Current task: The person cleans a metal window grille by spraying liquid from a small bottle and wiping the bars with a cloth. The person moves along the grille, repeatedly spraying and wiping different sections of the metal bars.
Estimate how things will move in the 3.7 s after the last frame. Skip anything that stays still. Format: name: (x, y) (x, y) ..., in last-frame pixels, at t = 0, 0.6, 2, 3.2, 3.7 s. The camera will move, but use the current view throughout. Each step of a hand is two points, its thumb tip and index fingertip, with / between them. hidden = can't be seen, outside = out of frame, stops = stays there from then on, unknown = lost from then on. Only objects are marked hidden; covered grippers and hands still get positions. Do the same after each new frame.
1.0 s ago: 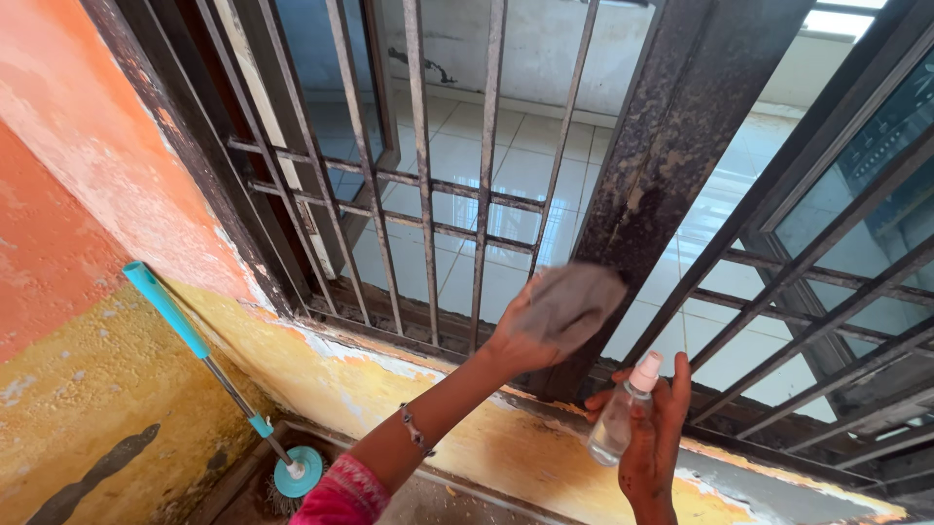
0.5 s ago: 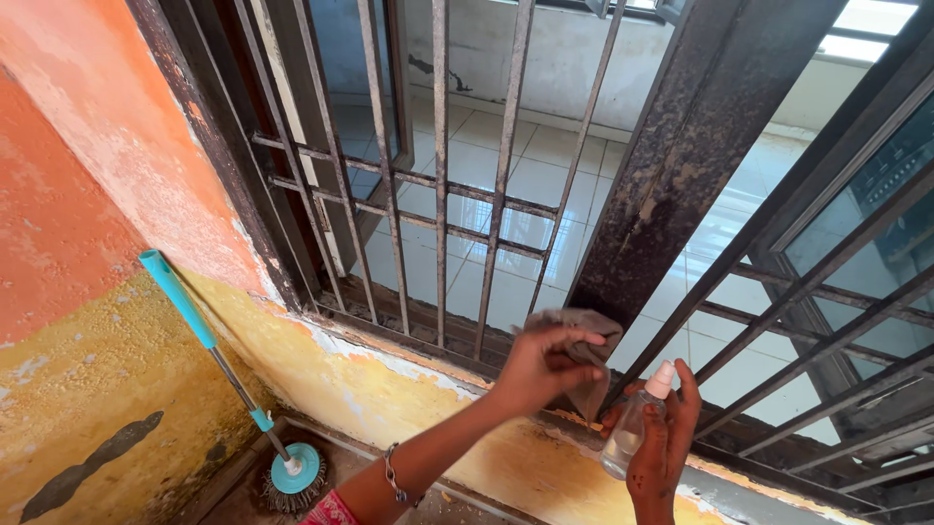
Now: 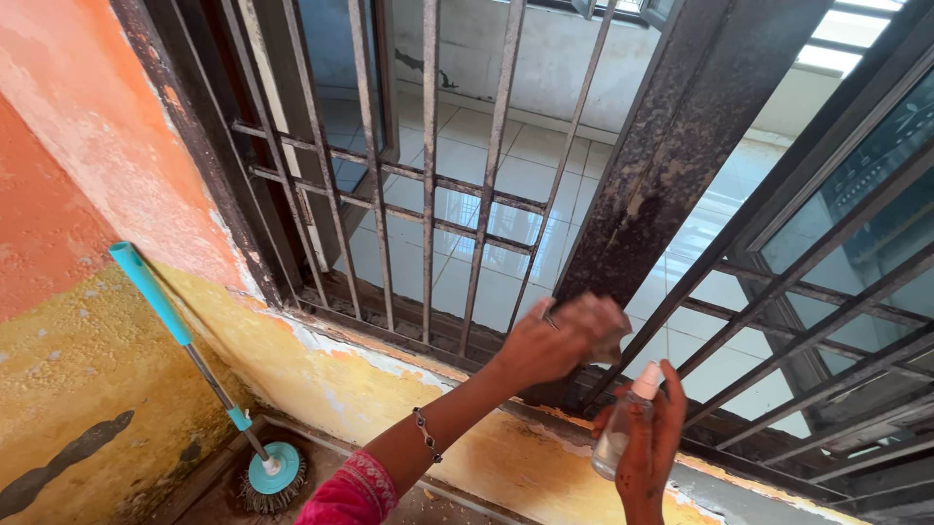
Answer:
grey-brown cloth: (598, 330) (600, 291) (546, 368) (544, 387) (581, 298)
small clear spray bottle: (625, 423) (619, 410) (592, 387) (601, 379) (621, 400)
left hand: (592, 334)/(611, 292) (584, 302)/(588, 260) (570, 383)/(575, 352) (536, 394)/(558, 388) (590, 332)/(593, 287)
right hand: (639, 395)/(663, 360) (631, 390)/(658, 354) (585, 364)/(606, 331) (591, 360)/(606, 323) (607, 377)/(652, 356)

